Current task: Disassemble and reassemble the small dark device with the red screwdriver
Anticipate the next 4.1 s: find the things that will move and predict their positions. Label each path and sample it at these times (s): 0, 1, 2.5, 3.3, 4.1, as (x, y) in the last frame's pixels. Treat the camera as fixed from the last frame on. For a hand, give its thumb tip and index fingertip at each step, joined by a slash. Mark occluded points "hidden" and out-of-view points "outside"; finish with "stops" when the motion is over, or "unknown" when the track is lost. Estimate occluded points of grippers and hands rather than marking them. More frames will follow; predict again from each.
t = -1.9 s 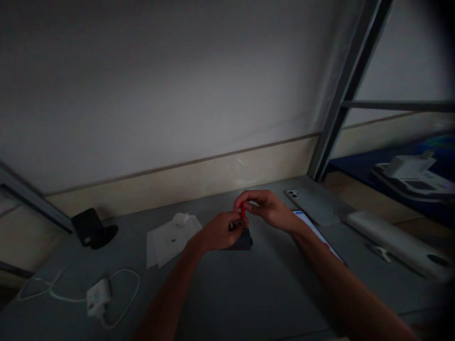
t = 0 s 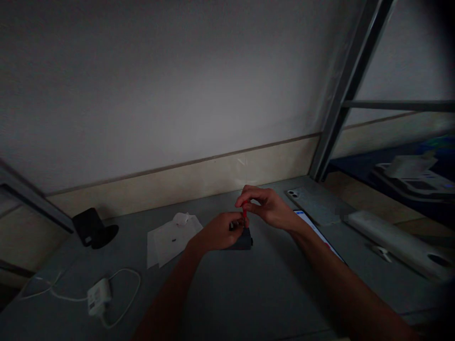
left hand: (244, 229)/(249, 230) (243, 230)/(249, 231) (243, 243)/(238, 229) stops

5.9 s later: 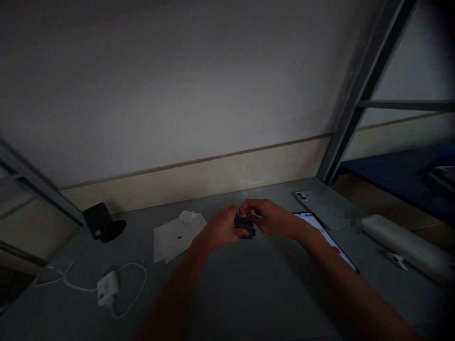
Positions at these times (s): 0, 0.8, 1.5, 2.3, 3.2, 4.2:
red screwdriver: (248, 209) (247, 200) (255, 207) (258, 194) (253, 207) (253, 190)
small dark device with circuit board: (243, 227) (241, 227) (243, 224) (245, 206) (246, 224) (240, 219)
left hand: (247, 234)/(244, 222) (236, 207)/(239, 209) (211, 201)/(214, 204) (225, 226)/(228, 229) (240, 241)/(238, 221) (234, 224)/(234, 214)
right hand: (251, 219)/(245, 220) (244, 204)/(243, 202) (249, 224)/(245, 219) (248, 205)/(249, 200) (251, 211)/(248, 212) (254, 189)/(251, 193)

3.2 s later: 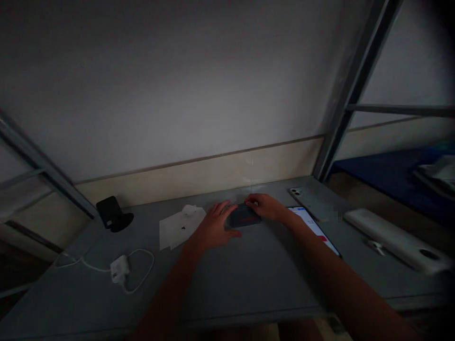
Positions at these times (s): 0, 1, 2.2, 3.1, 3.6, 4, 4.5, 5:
red screwdriver: (250, 201) (249, 183) hidden (241, 192) (239, 196) stops
small dark device with circuit board: (243, 216) (238, 212) (238, 212) (254, 230) stops
left hand: (237, 229)/(236, 213) (232, 216)/(233, 207) (227, 204)/(231, 210) (245, 230)/(246, 222) stops
right hand: (249, 205)/(246, 206) (249, 183)/(247, 187) (242, 217)/(244, 212) (244, 188)/(240, 195) (241, 193)/(234, 195) stops

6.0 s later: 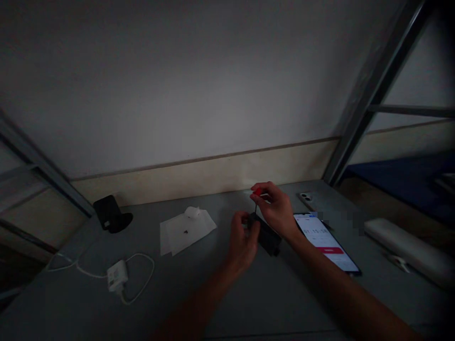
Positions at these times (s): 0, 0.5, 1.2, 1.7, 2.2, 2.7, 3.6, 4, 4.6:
small dark device with circuit board: (264, 234) (256, 227) (245, 219) stops
right hand: (253, 195)/(253, 191) (256, 194)/(254, 190) (261, 191)/(253, 189) (259, 194)/(254, 191) (260, 193)/(253, 193) (257, 195)/(252, 193) (261, 192)/(253, 190) (261, 192)/(254, 188) (256, 206)/(252, 203)

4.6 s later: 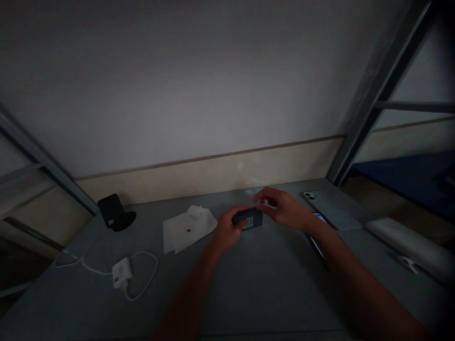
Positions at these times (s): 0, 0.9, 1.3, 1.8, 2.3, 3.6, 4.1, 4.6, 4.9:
red screwdriver: (264, 200) (255, 204) (250, 208) (256, 196) hidden hidden hidden (278, 225) (284, 224)
small dark device with circuit board: (248, 219) (246, 220) (243, 221) (245, 217) (248, 227) (255, 260) (258, 258) (263, 259) (256, 248)
dark device cover: hidden hidden hidden hidden hidden (251, 246) (210, 267) (254, 215) (246, 213)
left hand: (246, 222)/(250, 210) (243, 214)/(246, 211) (236, 212)/(240, 213) (187, 232)/(189, 232) (221, 236)/(218, 221) (250, 279)/(247, 245) (211, 285)/(203, 261) (261, 235)/(258, 214) (262, 259)/(264, 236)
right hand: (259, 204)/(255, 202) (244, 209)/(247, 212) (242, 210)/(240, 215) (251, 218)/(244, 203) (259, 233)/(252, 222) (264, 274)/(257, 237) (273, 257)/(261, 239) (285, 239)/(272, 227) (284, 220)/(278, 217)

